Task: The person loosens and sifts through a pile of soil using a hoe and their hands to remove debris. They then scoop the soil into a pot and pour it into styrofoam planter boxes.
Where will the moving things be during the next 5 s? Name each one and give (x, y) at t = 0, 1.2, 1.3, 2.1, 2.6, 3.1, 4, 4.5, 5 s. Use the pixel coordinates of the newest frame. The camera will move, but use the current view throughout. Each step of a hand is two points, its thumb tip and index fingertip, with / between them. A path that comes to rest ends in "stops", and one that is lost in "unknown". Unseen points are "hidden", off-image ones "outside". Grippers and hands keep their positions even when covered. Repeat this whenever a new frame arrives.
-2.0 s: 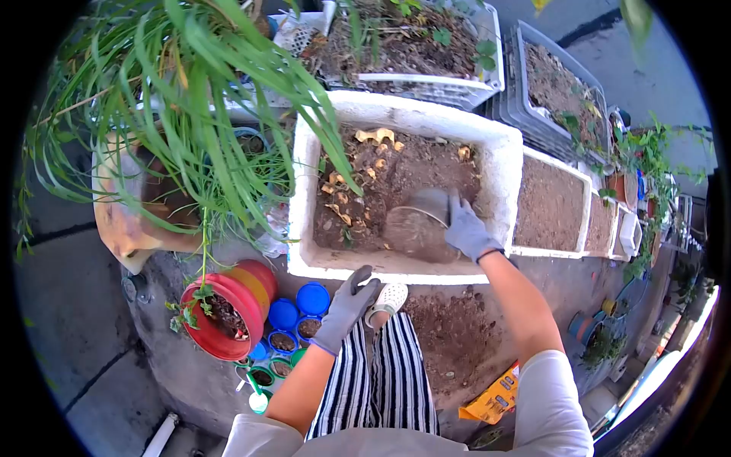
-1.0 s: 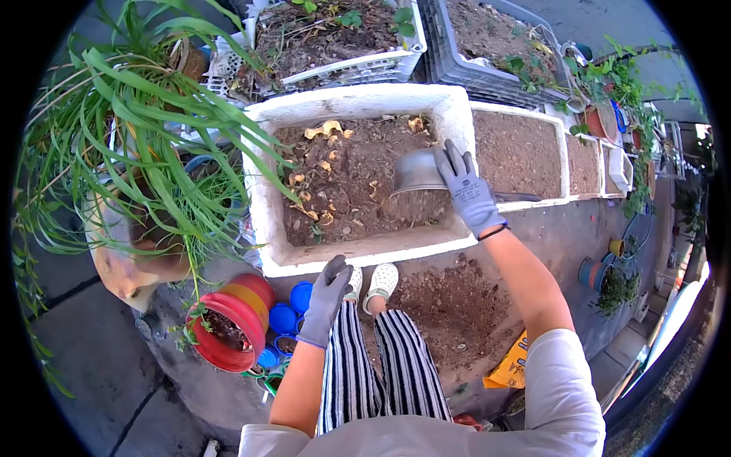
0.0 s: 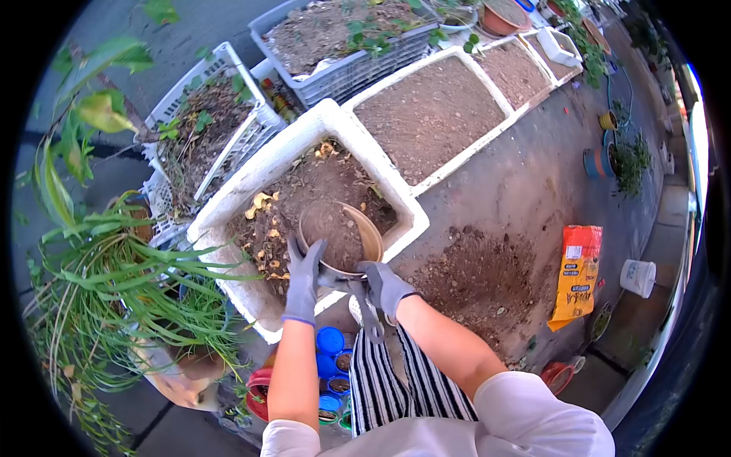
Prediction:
metal saucepan with dark handle: (340, 239) (319, 188) (322, 190) (287, 225) (270, 257) (275, 269) (470, 328) (527, 360) (540, 327)
left hand: (319, 243)/(295, 236) (291, 180)/(303, 189) (295, 183)/(307, 193) (259, 223)/(281, 227) (242, 262)/(272, 255) (249, 279)/(276, 271) (447, 349)/(434, 316) (456, 353)/(444, 338) (427, 267)/(414, 256)
right hand: (354, 265)/(345, 270) (335, 193)/(332, 206) (338, 191)/(335, 205) (294, 201)/(293, 214) (269, 233)/(275, 244) (263, 246)/(270, 254) (459, 356)/(443, 359) (519, 374)/(519, 371) (538, 338)/(544, 340)

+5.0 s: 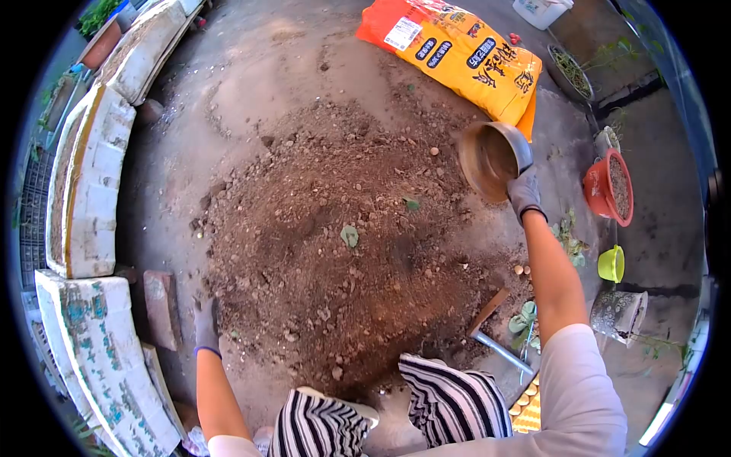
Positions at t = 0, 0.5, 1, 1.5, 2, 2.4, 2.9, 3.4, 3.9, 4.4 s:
metal saucepan with dark handle: (495, 162) (451, 166) (410, 208) (393, 219) (439, 211) (434, 252) (439, 323) hidden (73, 388) (73, 394)
left hand: (212, 297)/(203, 297) (242, 294)/(250, 288) (270, 286)/(298, 282) (324, 266)/(345, 262) (430, 223)/(409, 198) (255, 335)/(253, 310) outside unknown
right hand: (514, 180)/(530, 170) (472, 189)/(493, 164) (430, 247)/(463, 203) (422, 257)/(450, 211) (452, 260)/(451, 252) (456, 282)/(444, 295) (516, 378)/(502, 398) unknown

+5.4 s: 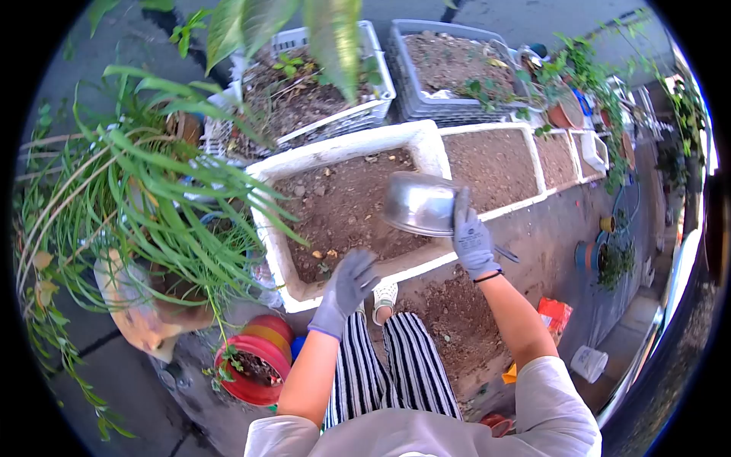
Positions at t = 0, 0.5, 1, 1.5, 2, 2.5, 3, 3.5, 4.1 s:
metal saucepan with dark handle: (420, 205) (414, 224) (482, 310) (478, 401) (443, 456) (474, 423) (480, 386) stops
left hand: (348, 258)/(357, 249) (388, 271)/(395, 251) (452, 325)/(448, 324) (490, 414)/(490, 410) (456, 391)/(452, 384) (459, 385)/(456, 379) (457, 383)/(463, 372) (457, 370)/(468, 357) unknown
right hand: (462, 222)/(465, 192) (459, 259)/(471, 236) (476, 353)/(495, 342) (466, 421)/(463, 419) outside/(430, 456) (469, 430)/(463, 430) (475, 395)/(468, 394) (493, 427)/(494, 430) (499, 421)/(499, 422)

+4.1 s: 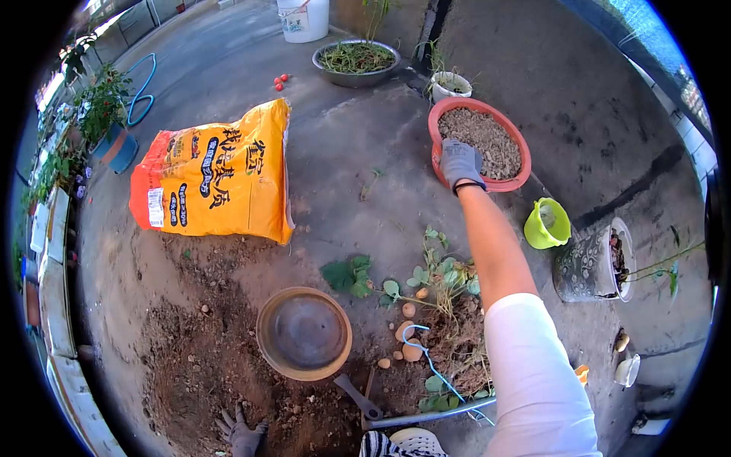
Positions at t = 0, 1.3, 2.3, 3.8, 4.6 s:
right hand: (443, 154)/(448, 150) (481, 143)/(477, 129) (312, 400)/(298, 389) (230, 440)/(234, 420) (228, 429)/(237, 419)

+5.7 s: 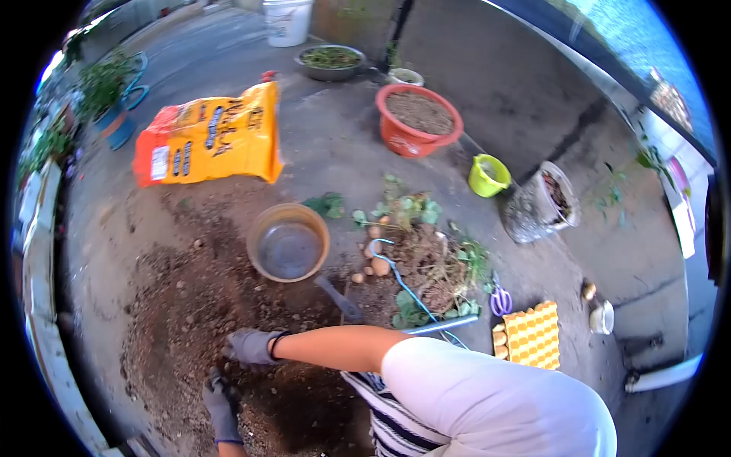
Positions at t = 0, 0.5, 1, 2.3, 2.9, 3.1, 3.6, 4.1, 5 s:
left hand: (212, 368)/(220, 381) (225, 389)/(214, 373) (215, 377)/(216, 379) (212, 376)/(220, 387) (208, 386)/(214, 387) (218, 420)/(206, 412) (294, 427)/(243, 416) (233, 390)/(202, 377) (231, 423)/(210, 416)
right hand: (224, 351)/(235, 356) (233, 360)/(237, 361) (230, 368)/(236, 361) (239, 372)/(247, 369) (246, 373)/(243, 364) (257, 360)/(249, 331) (292, 389)/(270, 345) (217, 380)/(210, 357) (239, 350)/(235, 339)

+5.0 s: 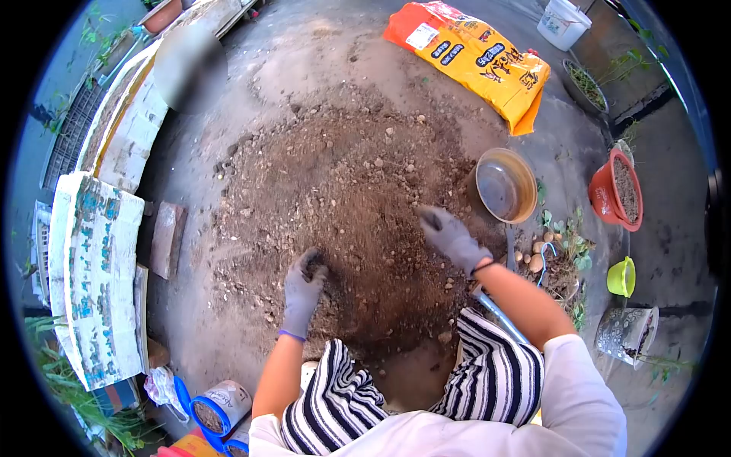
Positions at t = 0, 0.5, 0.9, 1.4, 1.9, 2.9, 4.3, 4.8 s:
metal saucepan with dark handle: (504, 185) (504, 185) (504, 185) (504, 185) (504, 185) (501, 184) (405, 182) (405, 182)
left hand: (329, 273)/(310, 250) (324, 280)/(315, 245) (332, 288)/(315, 249) (336, 292)/(315, 247) (336, 292)/(317, 247) (340, 266)/(320, 234) (291, 262)/(288, 261) (322, 238)/(330, 243)
right hand: (421, 224)/(421, 213) (413, 192)/(410, 178) (420, 190)/(417, 181) (406, 190)/(405, 181) (391, 195)/(384, 173) (515, 208)/(509, 217) (416, 208)/(445, 163) (414, 211)/(442, 168)

